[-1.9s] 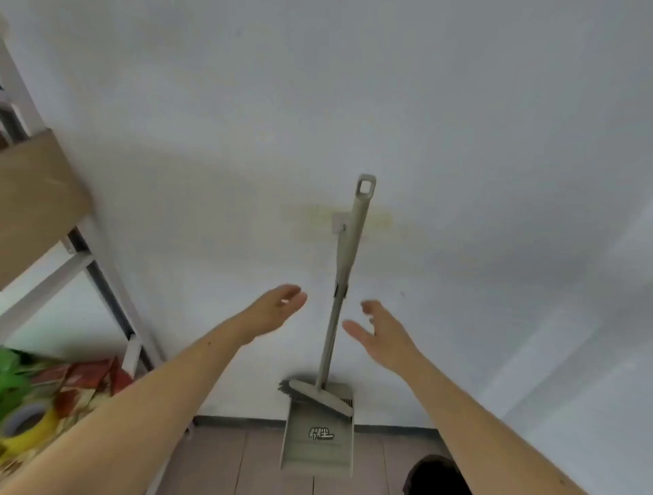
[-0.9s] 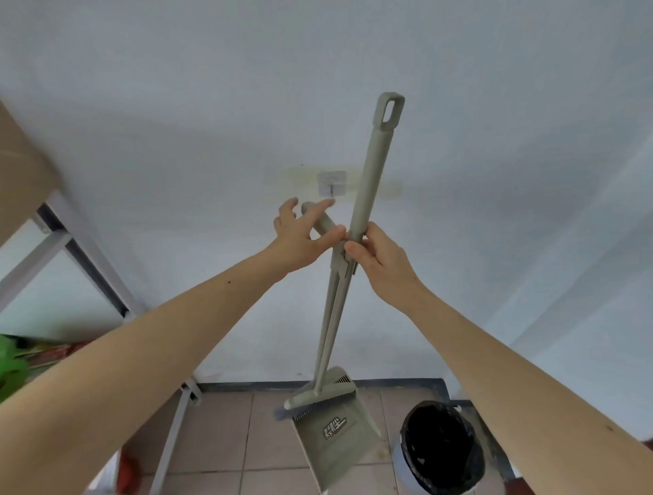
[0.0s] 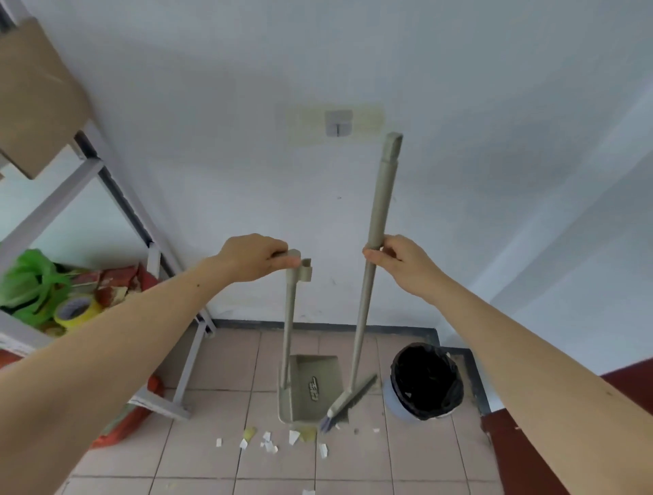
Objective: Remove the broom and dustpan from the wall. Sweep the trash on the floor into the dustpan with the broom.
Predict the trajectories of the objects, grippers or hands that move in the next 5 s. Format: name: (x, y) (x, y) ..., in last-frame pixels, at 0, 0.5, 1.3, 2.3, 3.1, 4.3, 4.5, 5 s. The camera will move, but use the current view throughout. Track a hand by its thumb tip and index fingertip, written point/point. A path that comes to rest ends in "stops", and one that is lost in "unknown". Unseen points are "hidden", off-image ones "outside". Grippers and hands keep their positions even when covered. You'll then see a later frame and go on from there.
gray-green broom: (366, 291) (350, 327) outside outside outside outside outside outside
gray-green long-handled dustpan: (308, 386) (270, 386) outside outside outside outside outside outside
paper scraps: (278, 441) (278, 441) (278, 441) (278, 441) (278, 441) outside outside outside
left hand: (300, 256)/(268, 263) (268, 309)/(235, 318) (211, 464)/(178, 475) (275, 485)/(241, 488) outside outside outside outside
right hand: (366, 251)/(365, 260) (354, 269)/(345, 306) outside outside outside outside outside outside

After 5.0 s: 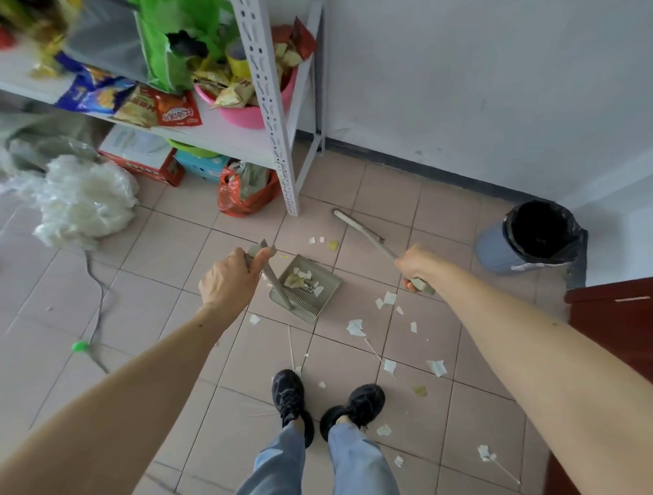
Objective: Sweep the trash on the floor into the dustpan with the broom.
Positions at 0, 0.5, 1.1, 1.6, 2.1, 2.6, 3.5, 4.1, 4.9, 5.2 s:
gray-green broom: (385, 250) (362, 274) (355, 278) (305, 310) (278, 325) (262, 362) (219, 376) (192, 448) (228, 429) (190, 473)
gray-green long-handled dustpan: (302, 287) (289, 280) (266, 326) (214, 365) (177, 378) (175, 384) (109, 473) outside outside outside
paper scraps: (302, 282) (297, 274) (278, 307) (240, 336) (224, 337) (225, 341) (188, 391) (167, 426) (179, 422) (177, 419)
left hand: (269, 249)/(243, 269) (261, 245)/(237, 265) (205, 300)/(187, 328) (149, 348)/(135, 375) (126, 353)/(114, 378) (124, 356)/(113, 378) outside outside outside outside
right hand: (408, 267)/(405, 274) (400, 276)/(399, 283) (378, 294)/(376, 301) (328, 325)/(328, 329) (312, 330)/(315, 331) (300, 366)/(303, 363) (243, 387)/(242, 388) (212, 450)/(225, 446) (251, 446)/(258, 443) (222, 479)/(232, 473)

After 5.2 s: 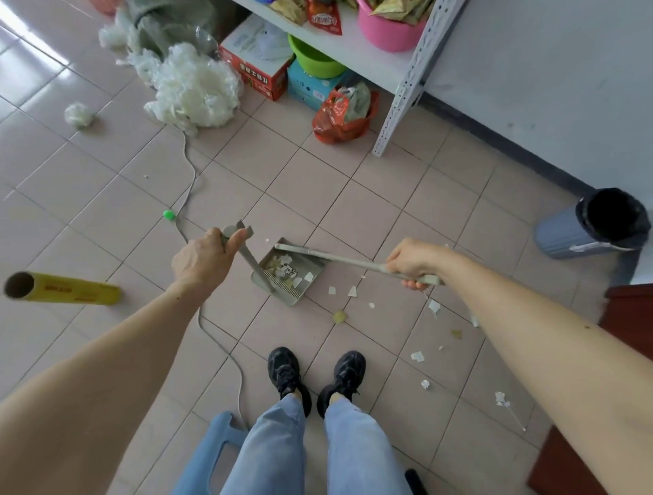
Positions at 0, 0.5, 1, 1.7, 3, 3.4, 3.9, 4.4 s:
gray-green broom: (357, 262) (328, 245) (338, 249) (518, 273) (551, 335) (509, 325) (525, 362) (470, 351)
gray-green long-handled dustpan: (286, 272) (247, 280) (255, 263) (421, 233) (469, 243) (481, 260) (477, 271) (469, 282)
paper scraps: (284, 269) (246, 280) (252, 261) (420, 231) (468, 243) (480, 261) (477, 273) (468, 284)
left hand: (245, 229)/(218, 249) (174, 252)/(158, 278) (215, 229)/(192, 253) (413, 192)/(373, 191) (491, 194)/(459, 179) (497, 214)/(468, 198) (506, 223)/(471, 205) (493, 249)/(464, 225)
right hand: (390, 266)/(389, 272) (350, 258)/(349, 263) (375, 253)/(370, 258) (532, 300)/(526, 310) (545, 363)/(539, 364) (502, 354)/(496, 360) (526, 397)/(519, 399) (463, 381)/(451, 380)

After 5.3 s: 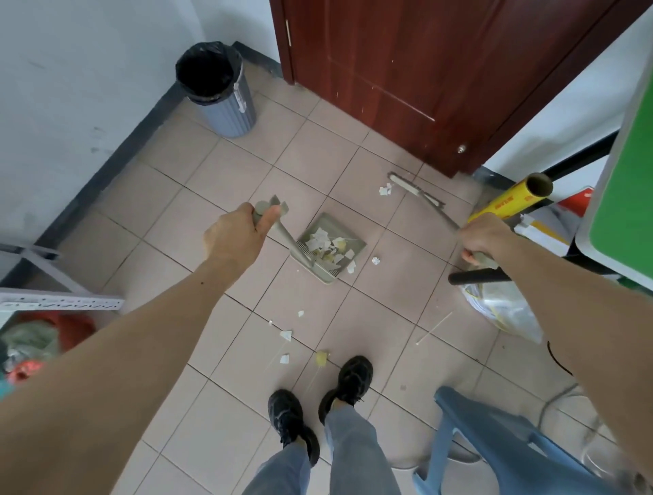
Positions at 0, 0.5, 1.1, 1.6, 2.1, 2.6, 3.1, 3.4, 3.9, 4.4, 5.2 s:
gray-green broom: (441, 213) (431, 258) (358, 367) (395, 408) (484, 478) (435, 485) (428, 453) (363, 402) (280, 444) (290, 477) outside
gray-green long-handled dustpan: (326, 248) (312, 265) (264, 354) (275, 378) (337, 447) (360, 462) (309, 455) (238, 454) (195, 452) outside outside
paper scraps: (330, 248) (315, 265) (266, 356) (277, 380) (338, 452) (362, 464) (309, 460) (240, 458) (195, 452) outside outside
left hand: (275, 206)/(247, 226) (265, 221)/(236, 241) (220, 308)/(193, 319) (245, 336)/(215, 340) (301, 394)/(263, 396) (335, 409)/(301, 405) (254, 406)/(226, 412) (161, 427)/(140, 438) (120, 419)/(103, 425) (58, 464)/(45, 467) outside
right hand: (469, 243)/(468, 250) (459, 282)/(454, 285) (385, 396)/(383, 407) (455, 450)/(447, 449) outside outside (462, 478)/(458, 485) (393, 435)/(384, 438) (320, 464)/(324, 459) outside outside

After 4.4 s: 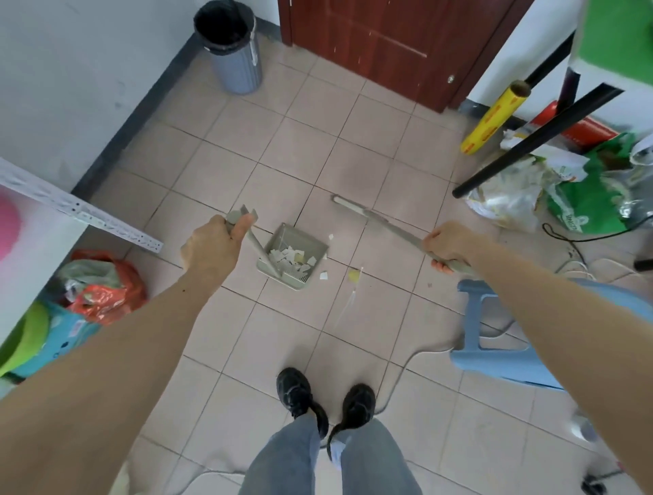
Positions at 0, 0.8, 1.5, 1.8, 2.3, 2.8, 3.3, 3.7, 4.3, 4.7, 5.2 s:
gray-green broom: (403, 235) (361, 350) (374, 376) (356, 413) (307, 449) (319, 432) (309, 390) (320, 382) (279, 412) (244, 422) outside
gray-green long-handled dustpan: (291, 256) (288, 367) (253, 422) (235, 448) (241, 455) (214, 473) (224, 437) (235, 419) outside outside outside
paper scraps: (293, 260) (288, 371) (254, 426) (235, 453) (239, 459) (214, 477) (225, 438) (236, 420) outside outside outside
left hand: (247, 212)/(222, 236) (231, 348)/(202, 365) (180, 401)/(154, 418) (173, 429)/(144, 435) (176, 425)/(149, 436) (151, 454)/(124, 457) (166, 417)/(143, 433) (180, 397)/(156, 410) outside outside outside
right hand: (435, 246)/(428, 253) (394, 364)/(391, 369) (411, 399)/(402, 406) (382, 435)/(376, 442) (338, 453)/(339, 468) (348, 455)/(341, 457) (341, 406)/(339, 407) (348, 395)/(351, 391) (310, 413)/(311, 417) (273, 436)/(276, 438) outside

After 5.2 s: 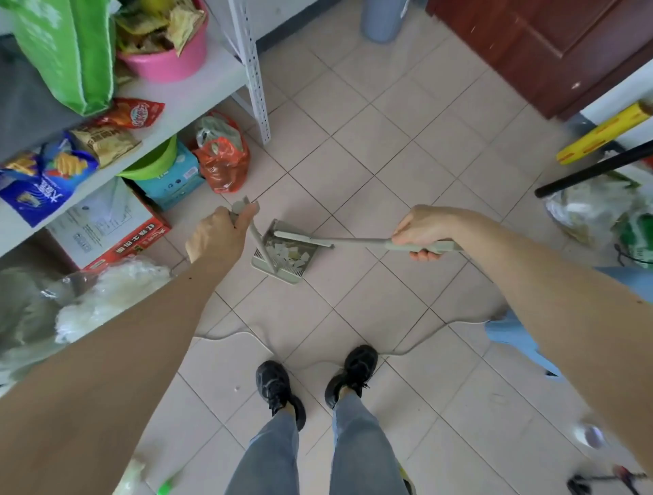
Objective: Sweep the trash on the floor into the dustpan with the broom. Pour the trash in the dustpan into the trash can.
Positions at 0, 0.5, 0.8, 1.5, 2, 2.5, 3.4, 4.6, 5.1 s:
gray-green broom: (362, 242) (404, 174) (463, 98) outside outside outside outside outside outside
gray-green long-handled dustpan: (285, 252) (307, 179) (361, 87) outside outside outside outside outside outside
paper scraps: (287, 255) (307, 184) (363, 92) outside outside outside outside hidden hidden
left hand: (251, 203)/(228, 224) (265, 94)/(232, 121) outside/(293, 35) outside outside outside outside outside outside
right hand: (399, 242)/(399, 249) (451, 178)/(447, 191) (502, 109)/(493, 120) outside outside outside outside outside outside

